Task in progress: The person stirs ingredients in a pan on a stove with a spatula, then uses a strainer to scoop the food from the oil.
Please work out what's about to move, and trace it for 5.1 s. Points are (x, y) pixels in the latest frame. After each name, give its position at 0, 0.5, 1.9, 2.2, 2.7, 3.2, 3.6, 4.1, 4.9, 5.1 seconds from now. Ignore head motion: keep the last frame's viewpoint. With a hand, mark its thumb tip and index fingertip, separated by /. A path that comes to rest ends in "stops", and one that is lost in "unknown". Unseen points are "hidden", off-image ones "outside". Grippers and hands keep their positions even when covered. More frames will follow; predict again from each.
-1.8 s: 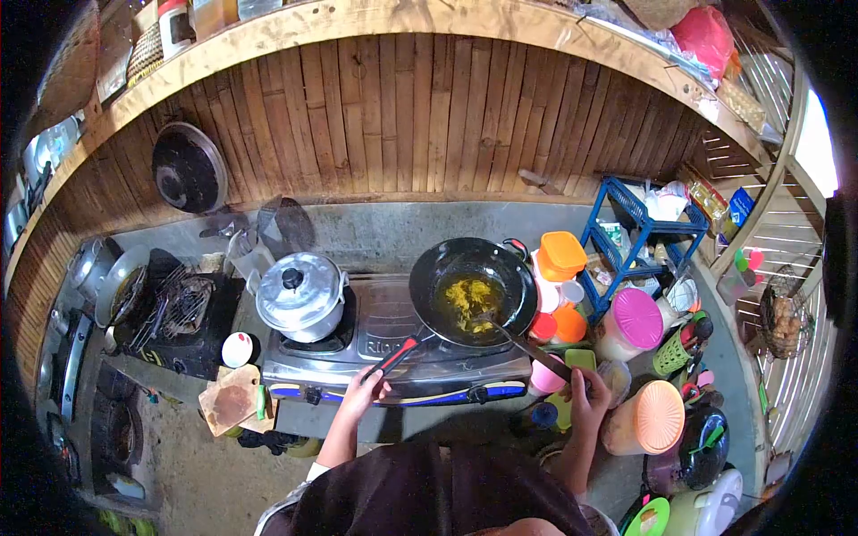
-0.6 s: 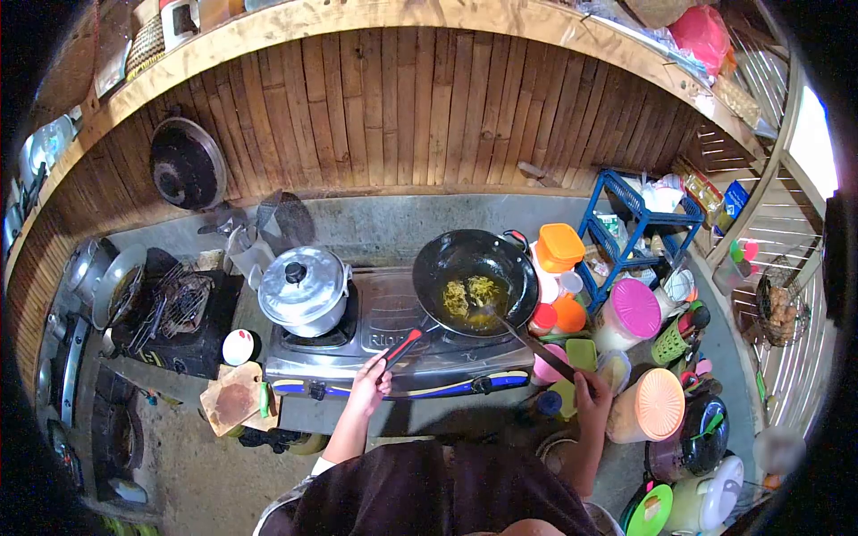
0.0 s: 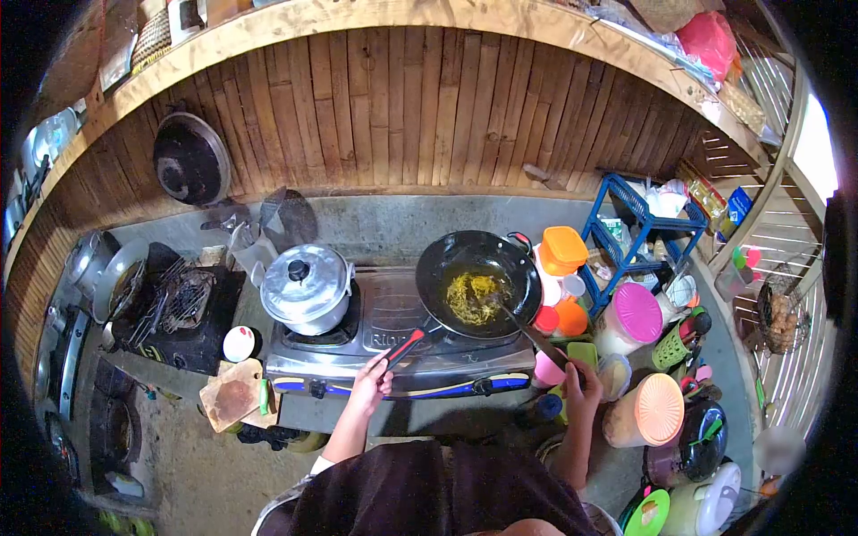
long dark-handled metal spatula: (534, 335) (509, 327) (495, 323) (503, 326) (537, 345) (519, 333) (502, 319) (527, 327) (524, 327) (511, 315)
right hand: (570, 363)/(569, 358) (524, 368)/(530, 349) (509, 370)/(518, 348) (518, 373)/(525, 357) (577, 374)/(585, 364) (540, 372)/(549, 359) (512, 367)/(524, 347) (553, 362)/(559, 350) (561, 360)/(564, 349) (545, 357)/(551, 344)

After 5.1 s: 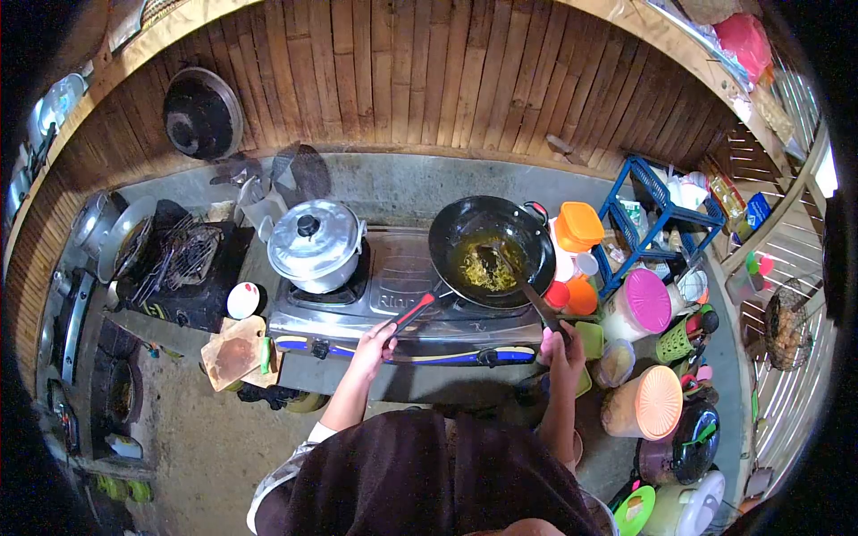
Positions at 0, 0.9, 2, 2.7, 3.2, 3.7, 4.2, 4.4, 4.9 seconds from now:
long dark-handled metal spatula: (524, 287) (551, 313) (528, 297) (553, 320) (522, 297) (510, 280) (528, 287) (534, 292) (549, 316)
right hand: (555, 334)/(562, 320) (607, 341)/(605, 340) (547, 339)/(552, 324) (594, 351)/(598, 344) (548, 336)/(554, 322) (524, 321)/(530, 317) (544, 318)/(547, 296) (560, 328)/(563, 306) (592, 354)/(589, 331)

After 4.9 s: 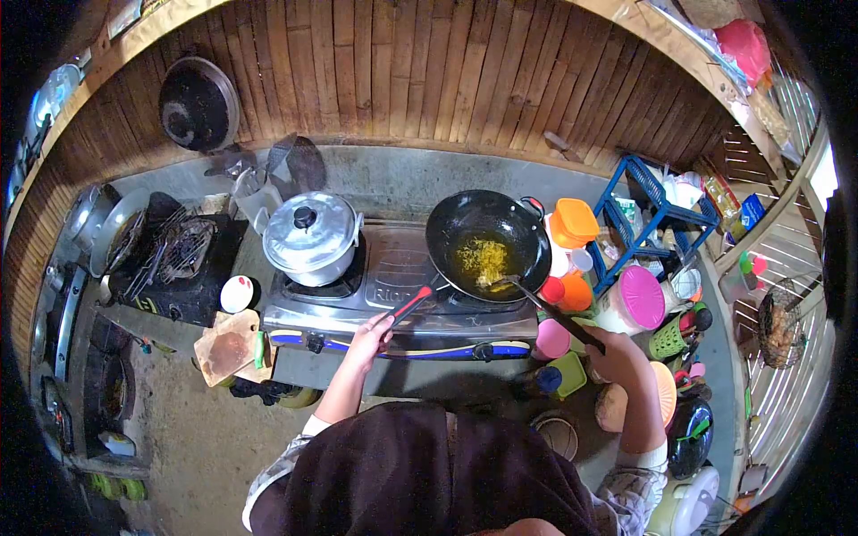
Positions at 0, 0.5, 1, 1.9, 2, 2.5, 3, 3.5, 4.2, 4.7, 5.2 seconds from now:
long dark-handled metal spatula: (547, 310) (557, 312) (558, 312) (554, 303) (552, 301) (532, 288) (508, 261) (539, 275) (561, 307) stops
right hand: (589, 348)/(586, 326) (608, 350)/(602, 329) (606, 349)/(603, 329) (602, 337)/(600, 317) (599, 336)/(597, 315) (576, 319)/(573, 300) (543, 294)/(541, 274) (568, 309)/(568, 288) (606, 345)/(604, 323) stops

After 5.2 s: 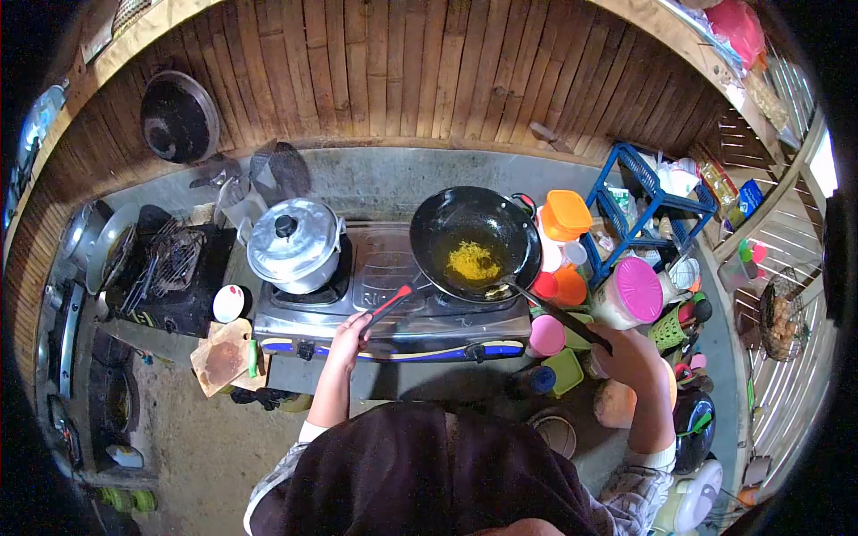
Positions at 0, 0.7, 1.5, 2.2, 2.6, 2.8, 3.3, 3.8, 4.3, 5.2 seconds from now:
long dark-handled metal spatula: (551, 310) (537, 303) (495, 267) (511, 278) (530, 299) (541, 309) (555, 317) (555, 319) (547, 314) (526, 296)
right hand: (598, 345)/(596, 326) (582, 335)/(581, 314) (527, 301)/(526, 276) (543, 311)/(541, 287) (570, 336)/(565, 313) (586, 350)/(584, 326) (602, 356)/(598, 332) (598, 355)/(596, 334) (590, 347)/(589, 329) (570, 328)/(567, 310)

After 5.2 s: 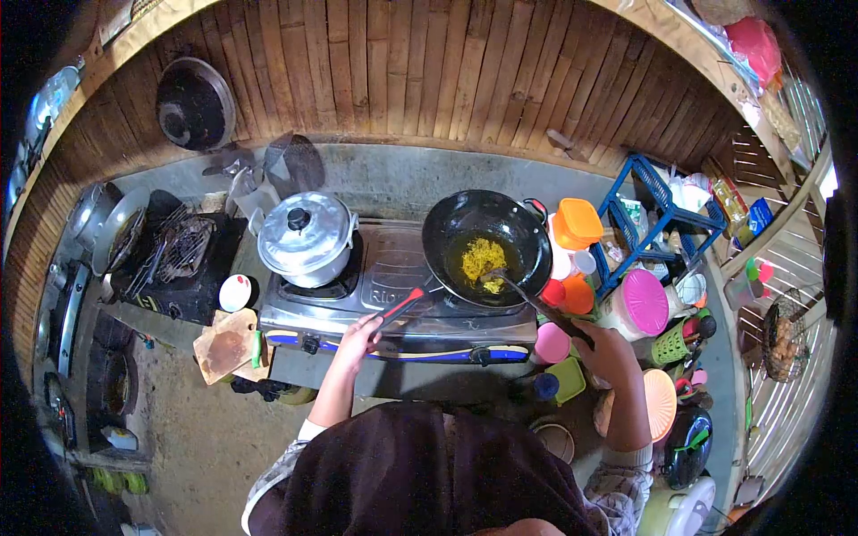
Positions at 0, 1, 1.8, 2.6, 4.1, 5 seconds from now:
long dark-handled metal spatula: (536, 303) (539, 286) (572, 331) (531, 300) (544, 323) (553, 318)
right hand: (577, 337)/(575, 319) (569, 319)/(573, 303) (612, 372)/(613, 351) (564, 339)/(569, 323) (587, 362)/(589, 343) (600, 357)/(602, 338)

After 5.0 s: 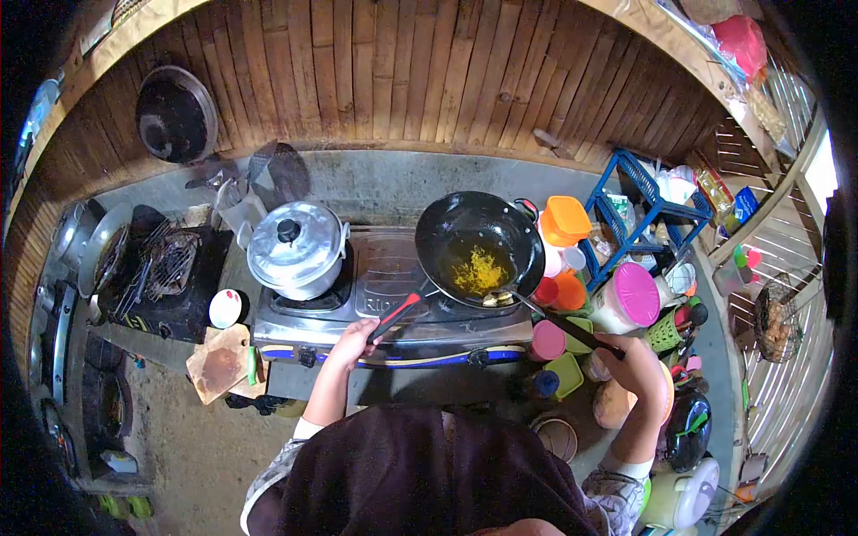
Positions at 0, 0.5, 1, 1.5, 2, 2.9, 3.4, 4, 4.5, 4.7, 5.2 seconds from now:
long dark-handled metal spatula: (554, 318) (541, 305) (528, 282) (518, 256) (537, 276) (569, 317) (571, 318) (558, 310) (534, 294) (521, 285) (511, 269)
right hand: (602, 352)/(602, 334) (588, 337)/(586, 321) (565, 310)/(565, 295) (542, 283)/(544, 267) (563, 303)/(565, 290) (617, 344)/(616, 327) (619, 344)/(618, 325) (607, 334)/(605, 317) (576, 318)/(576, 305) (556, 308)/(553, 296) (534, 299)/(538, 283)

